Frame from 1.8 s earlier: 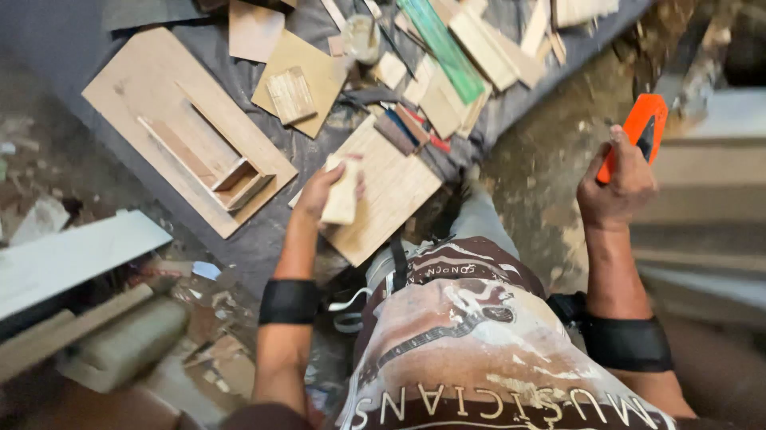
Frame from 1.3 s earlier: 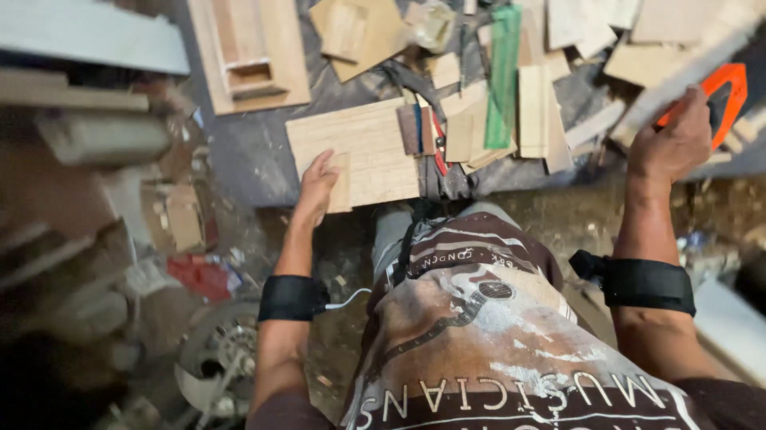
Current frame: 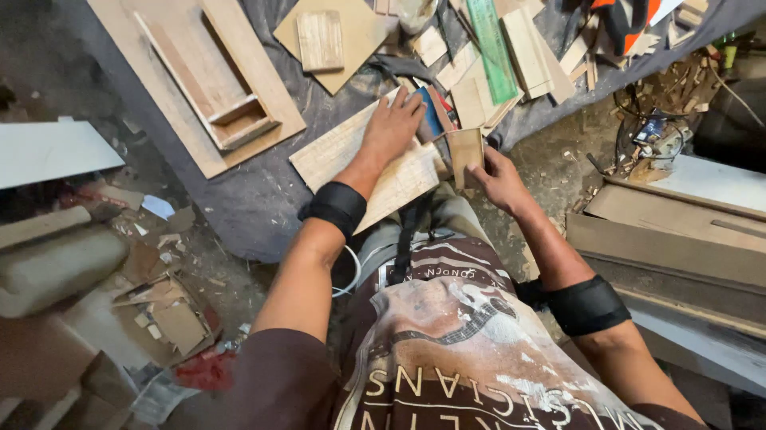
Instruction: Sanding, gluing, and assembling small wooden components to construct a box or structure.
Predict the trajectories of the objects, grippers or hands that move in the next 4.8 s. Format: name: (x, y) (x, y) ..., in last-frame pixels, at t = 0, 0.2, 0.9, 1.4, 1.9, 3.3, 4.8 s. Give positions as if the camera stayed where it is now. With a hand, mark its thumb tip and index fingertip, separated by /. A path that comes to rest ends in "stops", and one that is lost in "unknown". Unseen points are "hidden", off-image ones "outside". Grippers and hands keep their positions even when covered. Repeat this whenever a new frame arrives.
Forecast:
small rectangular wood piece: (466, 156) (465, 148) (392, 141) (394, 159) (388, 157) (386, 146) (389, 164)
blue-backed sandpaper: (429, 115) (424, 119) (367, 165) (374, 144) (375, 145) (372, 157) (364, 156)
left hand: (414, 151)/(418, 105) (410, 140)/(411, 120) (376, 171)/(361, 158) (385, 175)/(375, 142) stops
right hand: (470, 167)/(467, 158) (464, 158)/(461, 147) (400, 150)/(414, 152) (402, 172)/(404, 134) (397, 165)/(397, 129) (398, 165)/(395, 130) (397, 179)/(397, 145)

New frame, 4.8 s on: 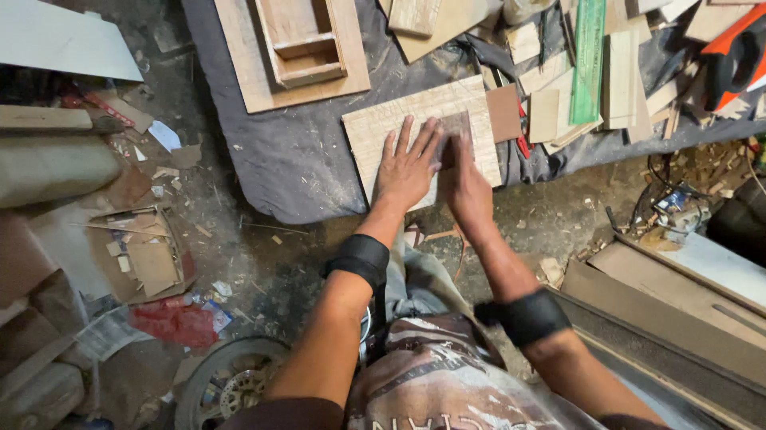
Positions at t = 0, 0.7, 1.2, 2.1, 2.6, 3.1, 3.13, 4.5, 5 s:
small rectangular wood piece: (449, 153) (448, 102) (442, 89) (458, 137) (462, 153) (457, 128) (457, 124) (458, 116) (457, 81)
left hand: (438, 164)/(438, 125) (429, 168)/(433, 134) (426, 170)/(429, 141) (440, 165)/(439, 127) (437, 163)/(446, 129) (436, 167)/(444, 134) (435, 166)/(444, 134) (430, 166)/(438, 140) (436, 167)/(434, 153)
right hand: (450, 172)/(465, 135) (448, 123)/(463, 78) (444, 118)/(459, 72) (456, 165)/(478, 132) (458, 165)/(479, 133) (454, 146)/(472, 117) (455, 146)/(472, 118) (456, 127)/(476, 99) (449, 87)/(471, 67)

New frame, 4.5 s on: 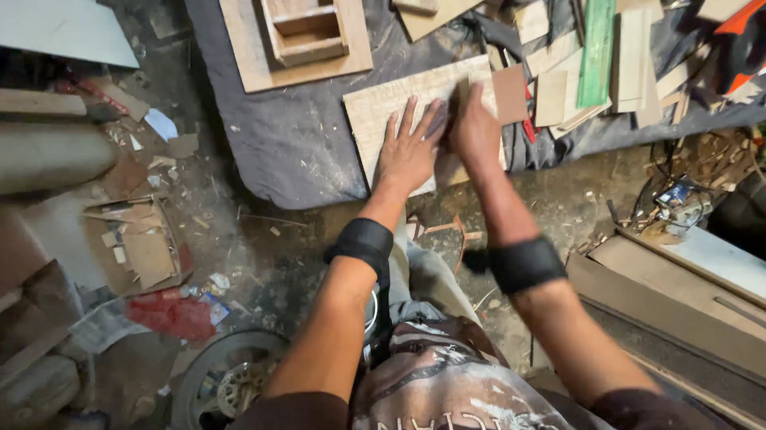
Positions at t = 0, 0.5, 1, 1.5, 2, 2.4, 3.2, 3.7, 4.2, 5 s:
small rectangular wood piece: (461, 100) (461, 64) (463, 121) (465, 164) (461, 125) (454, 48) (500, 176) (495, 172) (472, 156) (478, 150)
left hand: (431, 152)/(440, 125) (437, 152)/(436, 138) (437, 150)/(447, 115) (440, 148)/(452, 115) (439, 148)/(446, 113) (432, 150)/(429, 140) (443, 149)/(454, 113) (443, 160)/(449, 125) (438, 152)/(452, 133) (449, 154)/(453, 112)
right hand: (458, 111)/(479, 83) (452, 70)/(475, 49) (458, 136)/(468, 118) (464, 173)/(479, 155) (454, 145)/(476, 117) (448, 65)/(472, 35) (520, 171)/(505, 155) (495, 172)/(501, 149) (488, 171)/(477, 139) (467, 159)/(473, 150)

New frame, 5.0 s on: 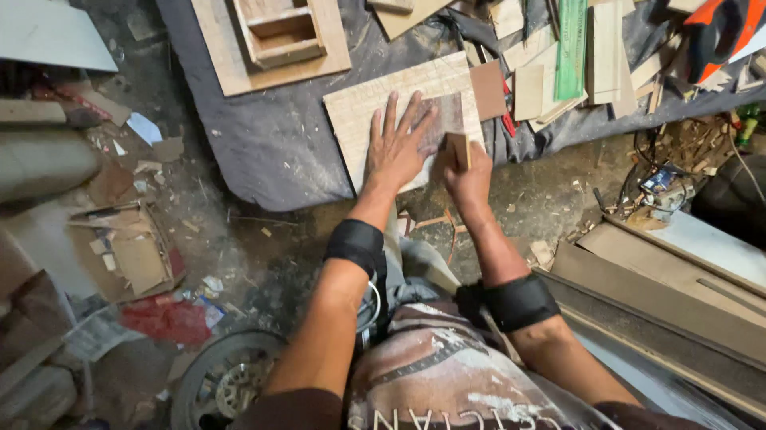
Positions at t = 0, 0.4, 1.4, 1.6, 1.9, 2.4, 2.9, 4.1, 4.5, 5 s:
small rectangular wood piece: (458, 152) (454, 127) (452, 143) (472, 131) (464, 123) (460, 86) (458, 105) (529, 186) (506, 150) (465, 131)
left hand: (431, 157)/(432, 116) (424, 160)/(433, 119) (412, 153)/(432, 115) (431, 155)/(435, 115) (432, 154)/(434, 113) (427, 154)/(430, 118) (428, 155)/(430, 121) (436, 153)/(437, 113) stops
right hand: (448, 161)/(453, 152) (446, 132)/(449, 126) (453, 146)/(452, 126) (457, 134)/(463, 130) (454, 123)/(456, 119) (448, 101)/(452, 99) (447, 110)/(450, 106) (525, 193)/(519, 183) (500, 164)/(510, 159) (460, 142)/(471, 143)

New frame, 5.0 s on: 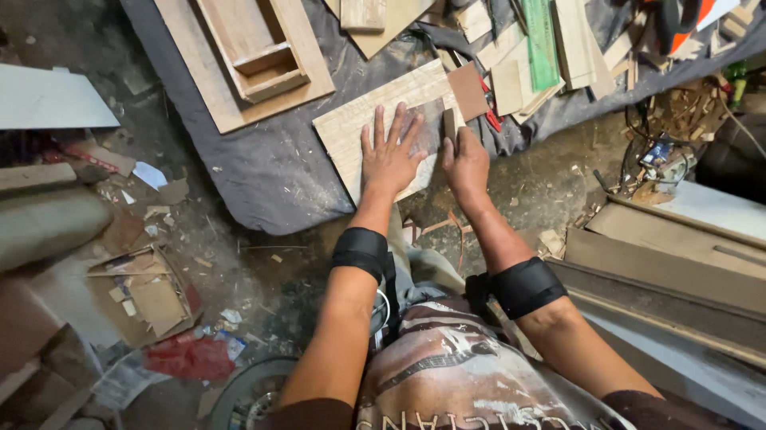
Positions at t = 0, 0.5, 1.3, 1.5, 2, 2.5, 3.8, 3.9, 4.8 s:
small rectangular wood piece: (450, 128) (430, 71) (468, 166) (467, 165) (465, 160) (412, 162) (381, 146) (383, 157) (391, 153)
blue-backed sandpaper: (426, 125) (426, 125) (426, 125) (426, 125) (426, 125) (426, 125) (403, 131) (408, 141) (412, 99)
left hand: (424, 152)/(419, 114) (418, 154)/(416, 113) (423, 154)/(420, 115) (424, 156)/(420, 115) (453, 147)/(452, 133) (402, 174)/(398, 157) (390, 156)/(392, 154) stops
right hand: (447, 139)/(458, 138) (429, 81)/(435, 85) (468, 172)/(462, 153) (470, 176)/(461, 154) (503, 141)/(454, 148) (450, 143)/(438, 143) (411, 170)/(397, 133) (416, 166)/(400, 133) (429, 129)/(399, 103)

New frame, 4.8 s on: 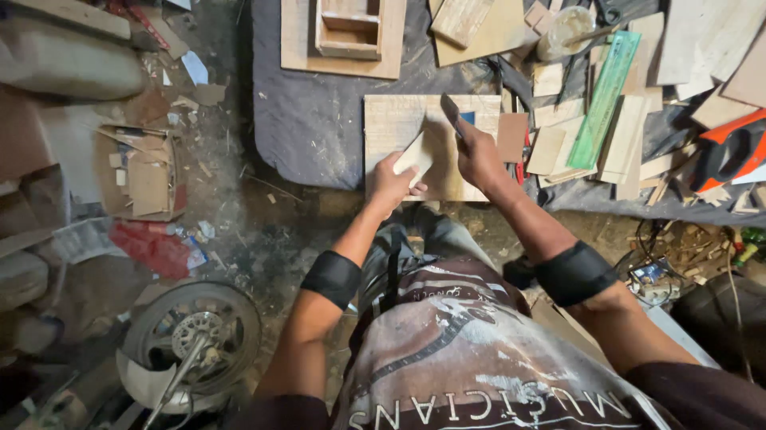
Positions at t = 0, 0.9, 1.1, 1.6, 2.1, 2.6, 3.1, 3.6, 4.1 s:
small rectangular wood piece: (415, 155) (451, 153) (440, 140) (418, 162) (419, 166) (417, 169) (406, 172) (406, 170) (420, 144)
blue-backed sandpaper: (456, 118) (490, 141) (469, 148) (448, 183) (443, 163) (438, 165) (422, 156) (423, 143) (439, 142)
left hand: (414, 163)/(417, 157) (443, 150)/(440, 143) (447, 138)/(447, 134) (420, 157)/(422, 157) (417, 159)/(422, 154) (418, 159)/(420, 156) (408, 170)/(416, 154) (408, 169)/(414, 157) (416, 149)/(415, 138)
right hand: (458, 151)/(444, 116) (489, 163)/(474, 124) (468, 163)/(463, 138) (449, 199)/(438, 174) (447, 185)/(437, 157) (446, 189)/(434, 161) (424, 182)/(416, 150) (429, 168)/(420, 144) (446, 161)/(435, 132)

